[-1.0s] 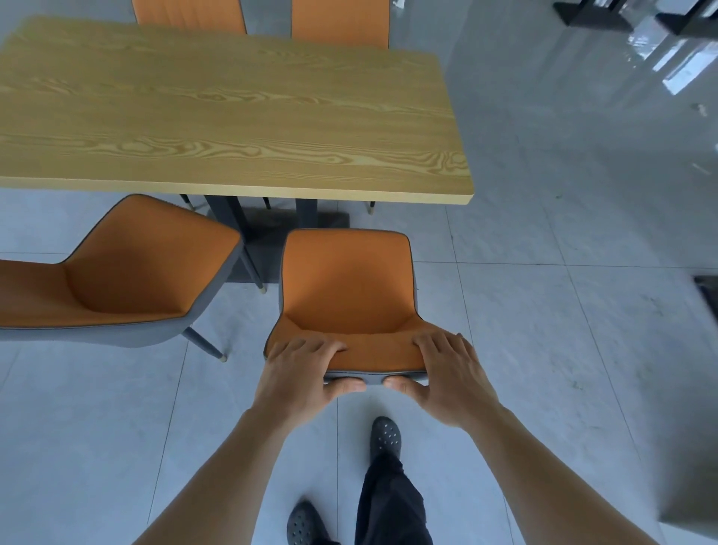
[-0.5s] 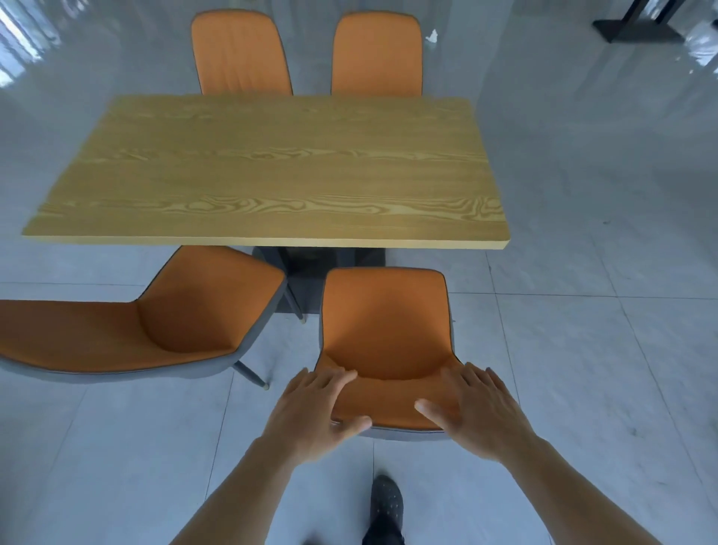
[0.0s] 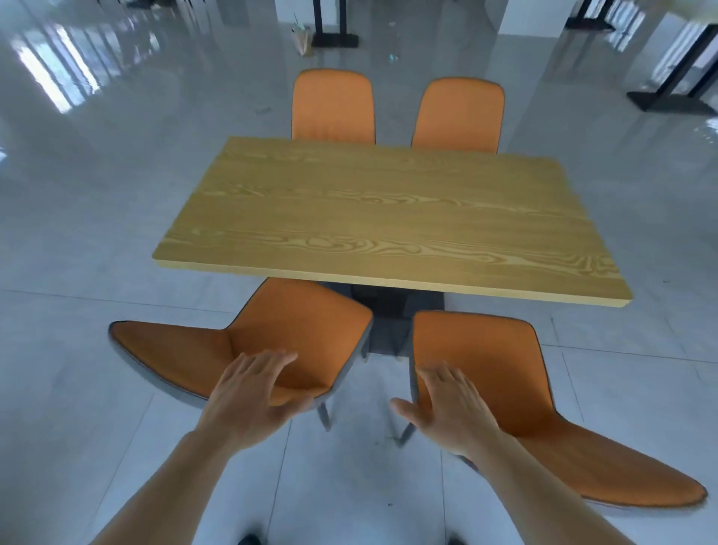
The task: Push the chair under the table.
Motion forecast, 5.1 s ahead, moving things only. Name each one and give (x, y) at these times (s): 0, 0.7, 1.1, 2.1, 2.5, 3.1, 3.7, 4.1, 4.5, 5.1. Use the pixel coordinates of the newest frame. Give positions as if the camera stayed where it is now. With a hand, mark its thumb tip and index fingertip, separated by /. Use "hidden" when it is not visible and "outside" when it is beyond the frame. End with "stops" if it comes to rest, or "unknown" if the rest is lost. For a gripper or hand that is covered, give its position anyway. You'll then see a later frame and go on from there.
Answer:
orange chair with grey shell: (269, 343) (266, 354) (269, 352) (299, 374) (298, 374) (290, 373) (289, 367) stops
left hand: (312, 391)/(298, 347) (148, 379)/(174, 336) (167, 382)/(179, 347) (247, 441)/(237, 402) (243, 441)/(234, 406) (219, 436)/(204, 411) (219, 429)/(216, 391) (218, 430)/(213, 395) (277, 431)/(274, 374) (582, 516)/(538, 433)
right hand: (392, 398)/(416, 361) (164, 389)/(218, 372) (182, 390)/(232, 379) (259, 441)/(299, 401) (252, 436)/(295, 404) (234, 436)/(275, 411) (232, 426)/(277, 401) (231, 429)/(276, 396) (314, 441)/(355, 398) (609, 525)/(608, 464)

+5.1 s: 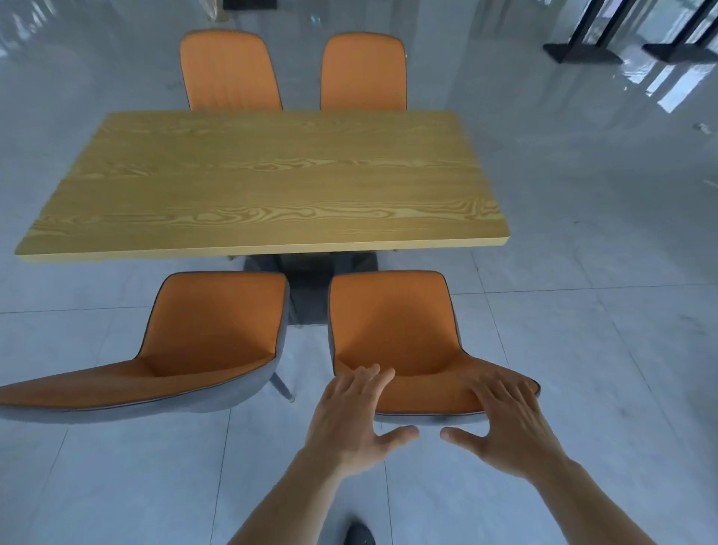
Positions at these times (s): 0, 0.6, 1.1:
left hand: (417, 426)/(392, 363) (414, 415)/(400, 382) (408, 411)/(393, 377)

